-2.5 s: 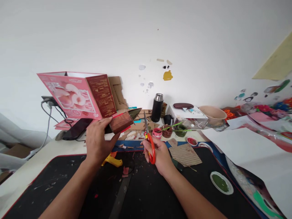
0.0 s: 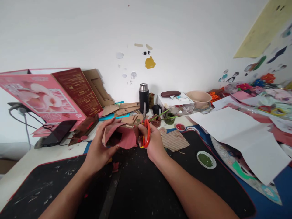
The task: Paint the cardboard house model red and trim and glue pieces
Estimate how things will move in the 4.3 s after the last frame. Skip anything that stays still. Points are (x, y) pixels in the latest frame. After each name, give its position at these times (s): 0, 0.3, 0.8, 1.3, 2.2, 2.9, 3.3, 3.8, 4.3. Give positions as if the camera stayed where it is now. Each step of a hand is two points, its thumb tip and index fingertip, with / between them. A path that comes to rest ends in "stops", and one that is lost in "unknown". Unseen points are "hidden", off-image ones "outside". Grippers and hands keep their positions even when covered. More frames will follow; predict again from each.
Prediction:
red cardboard house model: (121, 136) (118, 138) (86, 120) (86, 122) (107, 127) (114, 136) (119, 131) (125, 123) (126, 124)
red and yellow scissors: (146, 123) (143, 125) (134, 130) (128, 134) (135, 128) (132, 130) (137, 125) (145, 124) (144, 123)
left hand: (123, 140)/(116, 119) (121, 141)/(119, 124) (101, 124)/(97, 116) (97, 122)/(94, 115) (117, 135)/(104, 123) (121, 143)/(113, 128) (118, 150)/(110, 119) (73, 119)/(96, 113) (94, 126)/(96, 118)
right hand: (137, 123)/(139, 129) (134, 125)/(136, 132) (125, 132)/(130, 134) (120, 141)/(129, 133) (124, 134)/(127, 133) (121, 142)/(124, 132) (124, 137)/(130, 135) (136, 123)/(144, 131) (135, 124)/(143, 131)

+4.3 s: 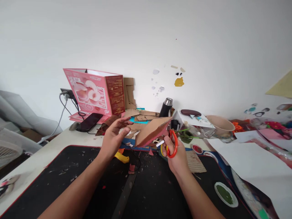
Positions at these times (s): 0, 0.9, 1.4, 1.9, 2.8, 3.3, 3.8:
red cardboard house model: (153, 131) (148, 135) (147, 136) (128, 125) (121, 120) (121, 125) (137, 137)
red and yellow scissors: (171, 135) (165, 136) (163, 136) (160, 139) (155, 141) (155, 140) (162, 139)
left hand: (132, 127)/(129, 119) (149, 149)/(143, 120) (147, 148)/(142, 121) (137, 132)/(131, 121) (133, 127)/(126, 118) (135, 135)/(124, 114) (138, 143)/(132, 115)
right hand: (164, 134)/(166, 142) (153, 140)/(159, 147) (151, 142)/(155, 145) (150, 143)/(151, 143) (150, 148)/(153, 140) (157, 141)/(150, 142) (158, 139)/(157, 139)

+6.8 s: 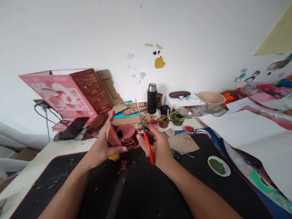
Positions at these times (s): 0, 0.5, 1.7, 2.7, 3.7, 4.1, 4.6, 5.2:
red cardboard house model: (123, 136) (123, 135) (122, 133) (120, 133) (105, 116) (106, 112) (107, 117) (114, 121)
red and yellow scissors: (145, 133) (140, 135) (137, 138) (135, 142) (142, 136) (144, 136) (143, 137) (142, 138)
left hand: (128, 146)/(118, 115) (122, 139)/(107, 109) (119, 148)/(119, 134) (118, 142)/(119, 134) (102, 125)/(99, 118) (102, 121)/(101, 113) (103, 126)/(103, 119) (109, 129)/(112, 122)
right hand: (133, 137)/(135, 131) (128, 143)/(132, 128) (134, 145)/(133, 128) (132, 143)/(131, 129) (136, 139)/(130, 130) (136, 134)/(132, 134) unknown

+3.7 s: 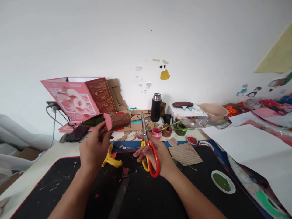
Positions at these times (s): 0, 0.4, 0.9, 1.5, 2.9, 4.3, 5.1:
red cardboard house model: (112, 121) (114, 117) (114, 123) (120, 127) (123, 128) (122, 126) (127, 126)
left hand: (109, 130)/(107, 123) (110, 126)/(109, 118) (109, 131)/(110, 124) (115, 134)/(118, 128) (118, 135)/(119, 131) (115, 134)/(117, 130) (113, 135)/(121, 128)

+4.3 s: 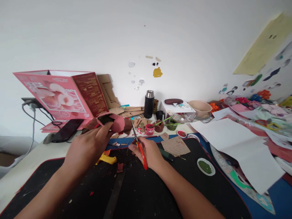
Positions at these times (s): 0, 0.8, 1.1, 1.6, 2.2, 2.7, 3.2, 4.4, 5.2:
red cardboard house model: (116, 123) (122, 123) (123, 122) (124, 120) (124, 121) (119, 122) (111, 126) (113, 125) (116, 126)
left hand: (110, 131)/(111, 127) (107, 132)/(115, 125) (107, 132)/(115, 125) (109, 130)/(118, 125) (110, 128)/(116, 125) (114, 128)/(112, 124) (103, 130)/(104, 124) (101, 127)/(109, 124) (104, 131)/(109, 126)
right hand: (127, 146)/(133, 148) (129, 141)/(133, 148) (130, 142)/(135, 149) (135, 141)/(135, 147) (134, 141)/(136, 149) (129, 141)/(134, 148) (140, 131)/(129, 144) (126, 145)/(129, 155) (127, 144)/(130, 155)

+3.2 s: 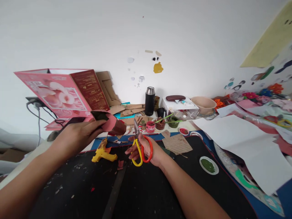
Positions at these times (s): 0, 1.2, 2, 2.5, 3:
red cardboard house model: (109, 123) (112, 122) (115, 123) (119, 122) (119, 121)
red and yellow scissors: (138, 139) (135, 144) stops
left hand: (102, 127)/(103, 122) (100, 125)/(108, 122) (103, 128)/(108, 124) (106, 125)/(113, 123) (104, 123)/(113, 123)
right hand: (139, 128)/(129, 141) (125, 143)/(129, 152) (126, 142)/(130, 153) (127, 141)/(132, 153) (130, 144)/(133, 153)

